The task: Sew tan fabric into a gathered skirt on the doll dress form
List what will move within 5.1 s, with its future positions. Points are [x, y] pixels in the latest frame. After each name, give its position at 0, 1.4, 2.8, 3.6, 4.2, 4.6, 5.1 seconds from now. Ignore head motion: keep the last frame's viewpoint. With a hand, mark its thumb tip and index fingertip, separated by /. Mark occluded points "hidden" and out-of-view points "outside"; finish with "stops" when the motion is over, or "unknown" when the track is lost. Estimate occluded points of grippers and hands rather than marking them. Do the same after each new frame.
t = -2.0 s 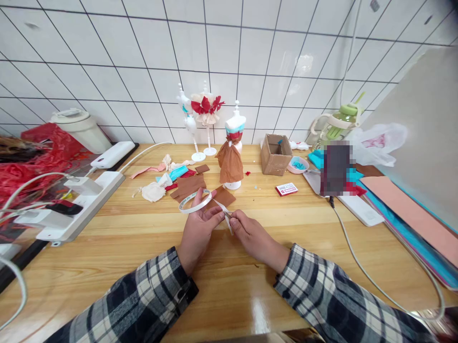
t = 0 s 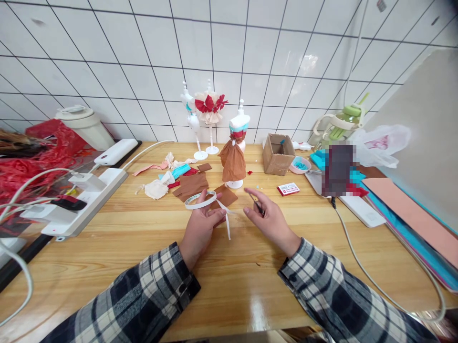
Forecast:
small black thread snips: [257, 204] [235, 217] [241, 217] [241, 216] [248, 209] [246, 213] [246, 208]
left hand: [227, 209]/[207, 187] [227, 210]/[208, 187] [230, 211]/[206, 186] [232, 213]/[209, 187] [233, 217]/[211, 187] [234, 218]/[210, 187] [231, 214]/[209, 188]
right hand: [245, 208]/[244, 193] [237, 216]/[239, 228] [233, 218]/[236, 220] [233, 218]/[232, 221] [239, 214]/[238, 209] [239, 218]/[239, 218] [239, 214]/[237, 200]

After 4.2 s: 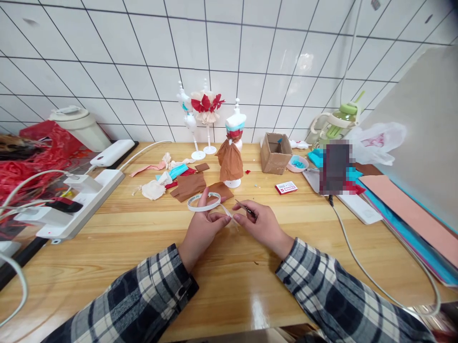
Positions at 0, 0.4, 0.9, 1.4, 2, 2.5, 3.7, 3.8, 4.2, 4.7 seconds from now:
thin white tape roll: [204, 202] [204, 202] [204, 201] [198, 201] [202, 202] [202, 202] [212, 206] [214, 206] [218, 202] [218, 204]
small black thread snips: [245, 209] [243, 213] [244, 208] [232, 214] [230, 213] [231, 213] [245, 208] stops
left hand: [231, 216]/[208, 186] [232, 217]/[207, 186] [229, 213]/[206, 188] [224, 210]/[200, 185] [230, 214]/[204, 185] [230, 214]/[206, 186] [237, 222]/[213, 187] [234, 214]/[216, 188] [231, 209]/[216, 188] [229, 207]/[223, 192]
right hand: [236, 214]/[235, 208] [236, 217]/[237, 218] [237, 213]/[234, 200] [235, 214]/[235, 224] [232, 215]/[233, 221] [232, 215]/[235, 222] [237, 213]/[236, 214] [238, 214]/[237, 217] [236, 215]/[237, 219] [234, 218]/[236, 221]

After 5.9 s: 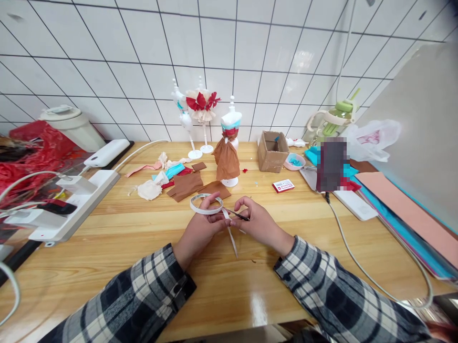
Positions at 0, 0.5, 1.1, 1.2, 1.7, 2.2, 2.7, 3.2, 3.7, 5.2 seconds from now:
thin white tape roll: [206, 204] [204, 204] [195, 201] [195, 201] [195, 201] [194, 202] [193, 202] [195, 202] stops
small black thread snips: [238, 215] [237, 220] [234, 214] [234, 214] [231, 214] [236, 217] [236, 216] [238, 216] [270, 185] [228, 214]
left hand: [233, 220]/[221, 196] [232, 222]/[219, 191] [223, 212]/[206, 187] [224, 212]/[207, 187] [226, 213]/[204, 185] [228, 214]/[204, 182] [227, 214]/[204, 182] [229, 215]/[204, 182] [224, 214]/[200, 183] [227, 216]/[204, 184]
right hand: [230, 221]/[237, 212] [238, 223]/[229, 210] [236, 211]/[238, 225] [236, 210]/[239, 224] [232, 214]/[238, 223] [228, 218]/[235, 224] [226, 218]/[235, 227] [228, 216]/[233, 226] [259, 189]/[255, 184] [231, 215]/[233, 224]

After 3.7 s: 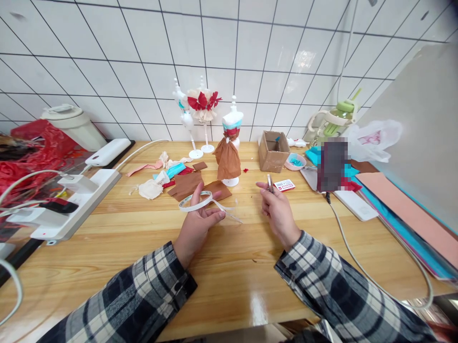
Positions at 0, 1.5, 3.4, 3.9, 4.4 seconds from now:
thin white tape roll: [196, 201] [198, 203] [202, 205] [206, 206] [210, 208]
small black thread snips: [270, 185] [229, 214] hidden [241, 210] [242, 209]
left hand: [225, 213]/[200, 182] [228, 215]/[204, 184] [230, 218]/[205, 185] [233, 220]/[208, 186] [231, 213]/[212, 188]
right hand: [259, 189]/[256, 184] [232, 214]/[234, 223] unknown

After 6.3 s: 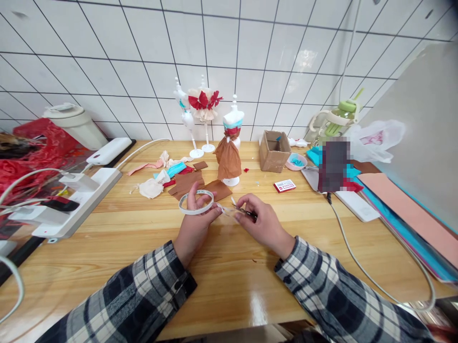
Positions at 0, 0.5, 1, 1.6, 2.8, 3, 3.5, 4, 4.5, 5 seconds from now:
thin white tape roll: [196, 202] [196, 203] [196, 203] [199, 203] [203, 204] [203, 204] [207, 206] stops
small black thread snips: [243, 212] [228, 214] [231, 216] [228, 215] stops
left hand: [221, 207]/[197, 182] [220, 209]/[196, 182] [222, 210]/[198, 183] [226, 212]/[201, 182] [226, 214]/[204, 186] [226, 214]/[205, 186] [231, 219]/[211, 186] [230, 221]/[209, 184] [229, 218]/[210, 188] [230, 220]/[210, 188]
right hand: [236, 212]/[236, 209] [231, 217]/[233, 226] [235, 212]/[237, 231] [230, 217]/[233, 228] [232, 215]/[233, 221] stops

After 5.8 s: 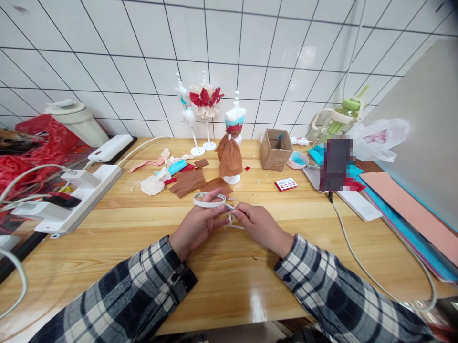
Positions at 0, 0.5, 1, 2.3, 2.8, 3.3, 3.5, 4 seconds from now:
thin white tape roll: [210, 200] [208, 197] [208, 196] [205, 193] [200, 188] [185, 174] [189, 175] [217, 192]
small black thread snips: [232, 208] [233, 212] [231, 211] [231, 212] [270, 186] [249, 209] [261, 193] [251, 204]
left hand: [226, 207]/[225, 192] [227, 211]/[226, 194] [228, 214]/[226, 193] [228, 210]/[213, 181] [209, 193]/[214, 179] [203, 186]/[205, 180] [197, 189]/[203, 180] [221, 200]/[229, 190]
right hand: [233, 212]/[237, 221] [232, 215]/[237, 223] [232, 214]/[236, 225] [230, 215]/[232, 226] [257, 195]/[265, 197] [238, 225]/[250, 219] [250, 205]/[261, 203] [234, 214]/[248, 211]

